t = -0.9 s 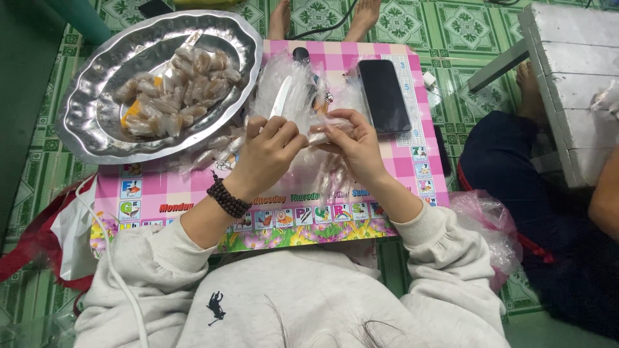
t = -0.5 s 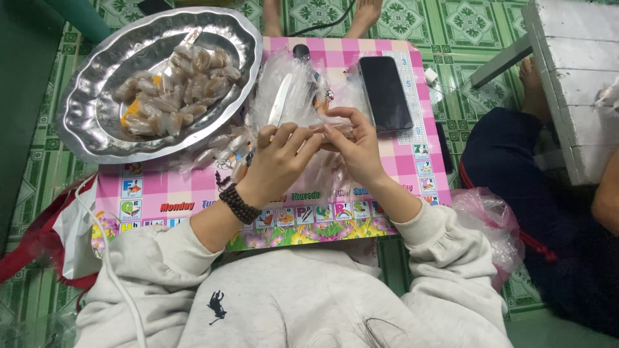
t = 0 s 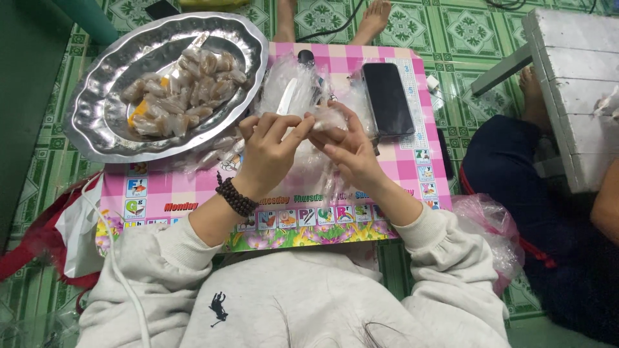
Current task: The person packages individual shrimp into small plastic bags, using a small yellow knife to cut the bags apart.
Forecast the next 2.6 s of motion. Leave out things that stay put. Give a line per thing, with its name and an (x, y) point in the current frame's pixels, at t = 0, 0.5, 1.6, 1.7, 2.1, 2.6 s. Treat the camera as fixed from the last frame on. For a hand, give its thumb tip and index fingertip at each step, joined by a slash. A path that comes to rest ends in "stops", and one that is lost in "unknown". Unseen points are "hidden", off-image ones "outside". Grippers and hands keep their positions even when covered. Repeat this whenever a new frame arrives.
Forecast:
small clear plastic bag with shrimp: (325, 121) (324, 113) (332, 140) (326, 142) (323, 148) (319, 152)
left hand: (304, 123)/(315, 117) (304, 125)/(315, 103) (322, 150)/(324, 121) (320, 153)/(327, 124) (325, 168)/(320, 136) (332, 166)/(312, 136)
right hand: (325, 149)/(332, 103) (322, 155)/(339, 101) (325, 144)/(325, 123) (328, 141)/(323, 128) (334, 141)/(335, 163) (333, 134)/(333, 159)

